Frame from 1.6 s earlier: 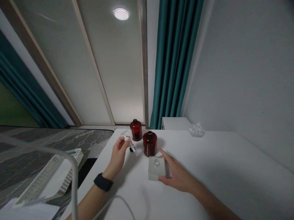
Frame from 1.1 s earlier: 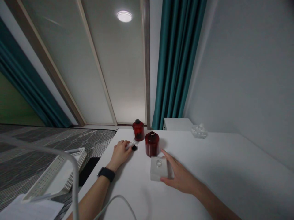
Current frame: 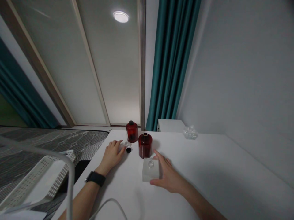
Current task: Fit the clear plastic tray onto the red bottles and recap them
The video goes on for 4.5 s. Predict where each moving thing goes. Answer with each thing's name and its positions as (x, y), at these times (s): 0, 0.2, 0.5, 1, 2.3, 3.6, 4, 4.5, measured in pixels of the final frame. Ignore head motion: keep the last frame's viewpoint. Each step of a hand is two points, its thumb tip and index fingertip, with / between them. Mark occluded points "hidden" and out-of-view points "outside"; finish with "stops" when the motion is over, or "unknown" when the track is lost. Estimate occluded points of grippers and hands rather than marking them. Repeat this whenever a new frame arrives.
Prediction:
clear square plastic bottle: (151, 170) (150, 170) (153, 168) (155, 167) (162, 158) (163, 164) (162, 164) (167, 167)
uncapped dark red bottle: (145, 145) (145, 145) (145, 145) (142, 151) (144, 158) (144, 163) (145, 163) (149, 166)
left hand: (124, 146)/(124, 141) (130, 147)/(130, 138) (139, 144)/(140, 129) (145, 152)/(147, 139) (148, 161)/(143, 146) (148, 173)/(149, 150) (150, 173)/(149, 152) (154, 177)/(152, 154)
right hand: (151, 184)/(153, 151) (150, 183)/(152, 151) (154, 180)/(151, 156) (156, 178)/(155, 157) (157, 164)/(165, 142) (159, 171)/(161, 144) (160, 173)/(160, 145) (165, 177)/(164, 146)

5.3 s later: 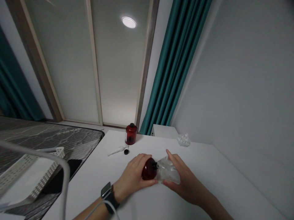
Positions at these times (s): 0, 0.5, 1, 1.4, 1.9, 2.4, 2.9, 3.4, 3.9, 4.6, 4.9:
clear square plastic bottle: (168, 171) (168, 171) (167, 169) (167, 168) (165, 166) (165, 165) stops
left hand: (154, 181)/(153, 158) (154, 180)/(153, 158) (154, 179)/(152, 157) (154, 178)/(151, 157) (154, 176)/(150, 155) (152, 174)/(149, 155) stops
right hand: (166, 181)/(165, 150) (167, 181)/(164, 150) (165, 179)/(161, 148) (165, 178)/(161, 147) (163, 175)/(158, 145) (162, 174)/(158, 144) (161, 174)/(157, 144) (161, 173)/(156, 144) stops

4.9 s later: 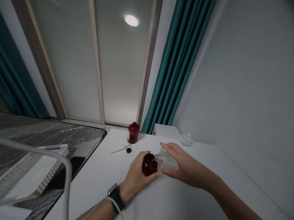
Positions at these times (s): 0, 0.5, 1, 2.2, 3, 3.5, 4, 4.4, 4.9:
right hand: (165, 172)/(159, 145) (165, 170)/(158, 144) (165, 169)/(161, 149) (162, 168)/(158, 148) (162, 168)/(158, 148) (162, 168)/(157, 148) (162, 168)/(157, 148) (162, 167)/(156, 148) (161, 165)/(155, 147)

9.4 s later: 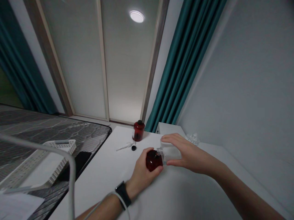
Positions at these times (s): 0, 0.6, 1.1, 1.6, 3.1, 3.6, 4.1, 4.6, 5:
right hand: (167, 164)/(159, 143) (166, 163)/(158, 144) (166, 163)/(157, 144) (166, 163)/(158, 144) (166, 161)/(158, 146) (167, 161)/(157, 147) (167, 161)/(157, 148) (168, 162)/(159, 147) (169, 162)/(164, 140)

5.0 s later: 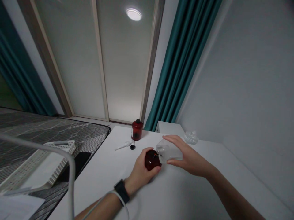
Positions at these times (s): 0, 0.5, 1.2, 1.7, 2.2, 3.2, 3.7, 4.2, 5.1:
clear square plastic bottle: (169, 152) (169, 151) (170, 149) (172, 145) (166, 129) (160, 127) stops
uncapped dark red bottle: (153, 161) (152, 160) (154, 158) (156, 156) (158, 149) stops
left hand: (157, 167)/(153, 150) (155, 162)/(153, 146) (153, 155)/(156, 145) (153, 158)/(158, 143) (155, 131)/(156, 125) (158, 129)/(158, 119) (158, 133)/(161, 121) stops
right hand: (167, 161)/(162, 138) (167, 155)/(171, 145) (166, 154)/(173, 144) (168, 149)/(176, 140) (163, 135)/(168, 124) (164, 133)/(166, 120) (164, 135)/(165, 123) stops

